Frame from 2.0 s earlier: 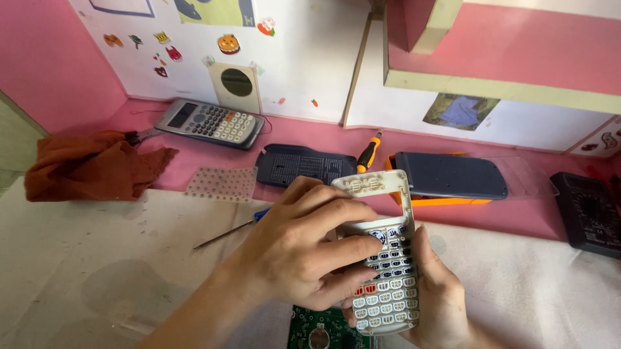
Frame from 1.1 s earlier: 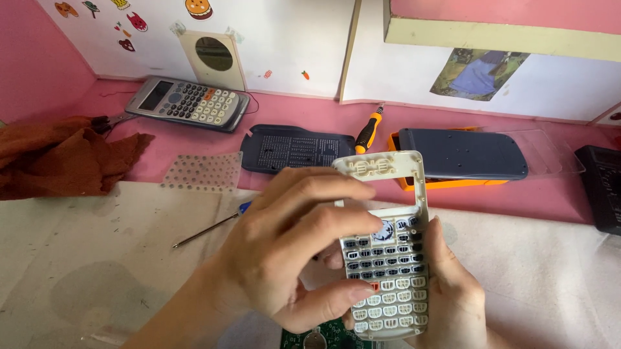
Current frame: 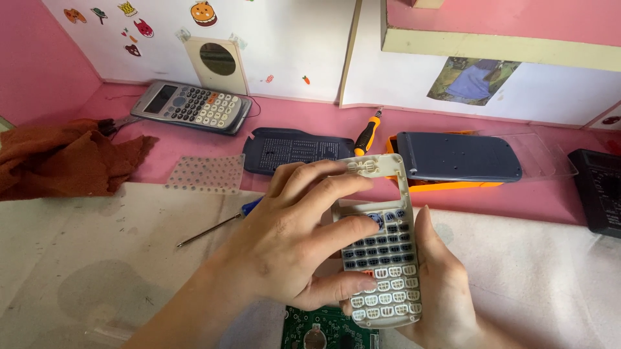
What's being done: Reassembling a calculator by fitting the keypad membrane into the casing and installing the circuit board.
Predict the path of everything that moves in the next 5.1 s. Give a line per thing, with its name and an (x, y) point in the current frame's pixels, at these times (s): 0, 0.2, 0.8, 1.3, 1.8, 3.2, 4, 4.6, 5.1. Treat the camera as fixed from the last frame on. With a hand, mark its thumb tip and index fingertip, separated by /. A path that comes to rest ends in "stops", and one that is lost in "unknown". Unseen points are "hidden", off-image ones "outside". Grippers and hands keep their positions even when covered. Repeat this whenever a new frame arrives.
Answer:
white calculator front casing with keys: (378, 242) (380, 238) (403, 231) (424, 255) (442, 251) (399, 275) (403, 276) (406, 274) (397, 282)
small clear plastic tube: (116, 344) (116, 344) (116, 344) (201, 345) (419, 346) hidden hidden hidden hidden
left hand: (373, 279)/(368, 228) (376, 274)/(375, 212) (266, 246)/(283, 207) outside/(194, 317) (376, 312)/(445, 296) (341, 244)/(367, 227) outside/(361, 287) (345, 338)/(343, 278) (275, 193)/(304, 166)
right hand: (424, 208)/(342, 214) (422, 207)/(364, 213) (456, 204)/(374, 202) (494, 222)/(388, 213) (482, 270)/(412, 214) (424, 319)/(370, 226) (434, 322)/(373, 218) (430, 327)/(383, 215) (408, 346)/(387, 218)

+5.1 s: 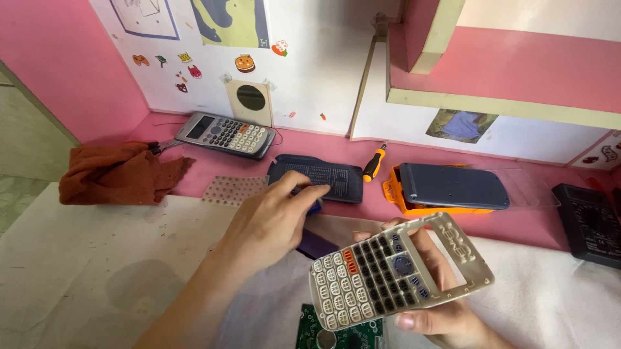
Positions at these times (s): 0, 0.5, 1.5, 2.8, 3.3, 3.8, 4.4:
white calculator front casing with keys: (396, 273) (400, 265) (396, 260) (374, 264) (366, 260) (375, 276) (411, 250)
small clear plastic tube: hidden (311, 196) (297, 200) stops
left hand: (297, 208)/(322, 187) (291, 206)/(321, 180) (355, 293)/(374, 265) (356, 233)/(387, 220) (353, 232)/(377, 222) (373, 260)/(387, 246) (371, 246)/(379, 223)
right hand: (404, 317)/(389, 227) (402, 310)/(389, 226) (381, 293)/(404, 220) outside/(413, 229) (372, 327)/(420, 260) outside/(405, 274) (482, 325)/(453, 276)

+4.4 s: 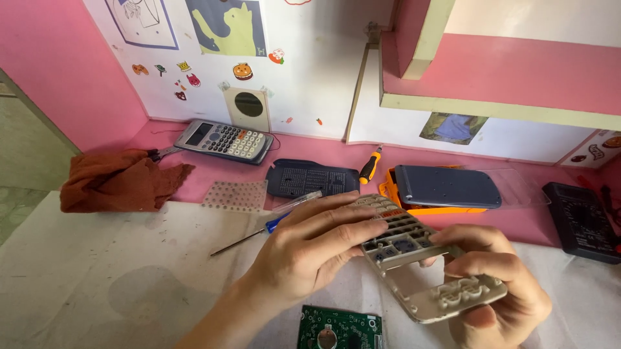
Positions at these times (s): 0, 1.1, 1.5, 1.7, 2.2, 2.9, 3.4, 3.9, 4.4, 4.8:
white calculator front casing with keys: (409, 246) (430, 243) (424, 251) (421, 253) (408, 255) (385, 276) (379, 278) (416, 257) (411, 249) (405, 251)
left hand: (371, 244)/(378, 221) (368, 242)/(380, 228) (373, 271)/(372, 250) (370, 264)/(378, 229) (359, 248)/(378, 243) (374, 340)/(354, 258) (373, 336)/(351, 281) (359, 258)/(365, 241) (377, 284)/(362, 238) (368, 247)/(356, 237)
right hand: (478, 314)/(450, 271) (451, 259)/(419, 243) (436, 248)/(423, 241) (434, 256)/(417, 242) (437, 259)/(418, 240) (433, 317)/(422, 263) (429, 321)/(420, 270) (457, 268)/(436, 243) (440, 261)/(429, 238) (446, 261)/(422, 241)

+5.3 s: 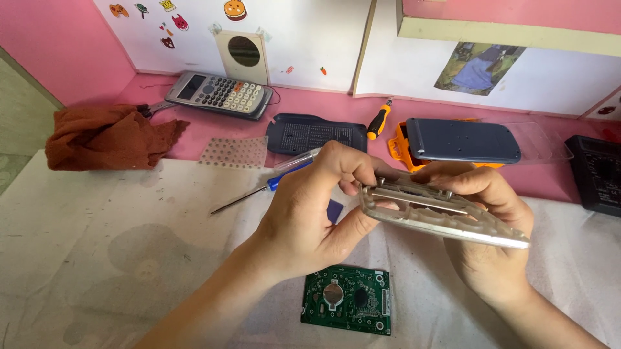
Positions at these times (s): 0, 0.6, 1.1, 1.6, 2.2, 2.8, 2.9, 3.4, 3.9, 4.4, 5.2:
white calculator front casing with keys: (425, 201) (417, 199) (414, 201) (418, 204) (418, 204) (416, 205) (414, 204) (414, 217) (417, 223) (413, 222) (413, 221)
left hand: (385, 206)/(366, 186) (348, 200)/(382, 191) (373, 191)/(384, 189) (389, 203)/(381, 193) (379, 205)/(381, 197) (383, 204)/(380, 196) (384, 204)/(379, 195) (383, 215)/(385, 202) (377, 208)/(392, 212) (374, 215)/(386, 234) (381, 210)/(394, 233)
right hand: (463, 207)/(440, 192) (456, 209)/(445, 193) (458, 227)/(446, 190) (431, 223)/(427, 188) (432, 209)/(429, 188) (425, 209)/(428, 188) (426, 216)/(429, 185) (450, 251)/(443, 224) (434, 296)/(457, 229) (468, 306)/(436, 239) (455, 252)/(437, 235)

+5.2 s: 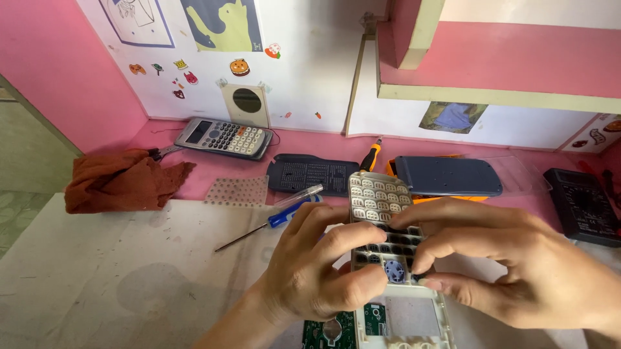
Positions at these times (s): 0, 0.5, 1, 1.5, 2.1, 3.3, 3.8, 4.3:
white calculator front casing with keys: (393, 262) (388, 259) (385, 257) (390, 261) (402, 234) (392, 214) (392, 215) (397, 224)
left hand: (366, 252)/(376, 273) (358, 251)/(368, 268) (354, 251)/(362, 263) (364, 254)/(366, 261) (381, 250)/(372, 235) (345, 207)/(358, 208) (350, 210)/(361, 213) (351, 217)/(369, 210)
right hand: (430, 289)/(416, 273) (426, 292)/(416, 265) (461, 341)/(419, 276) (413, 328)/(417, 275) (451, 269)/(423, 240) (392, 252)/(418, 217) (441, 252)/(419, 214) (432, 248)/(416, 220)

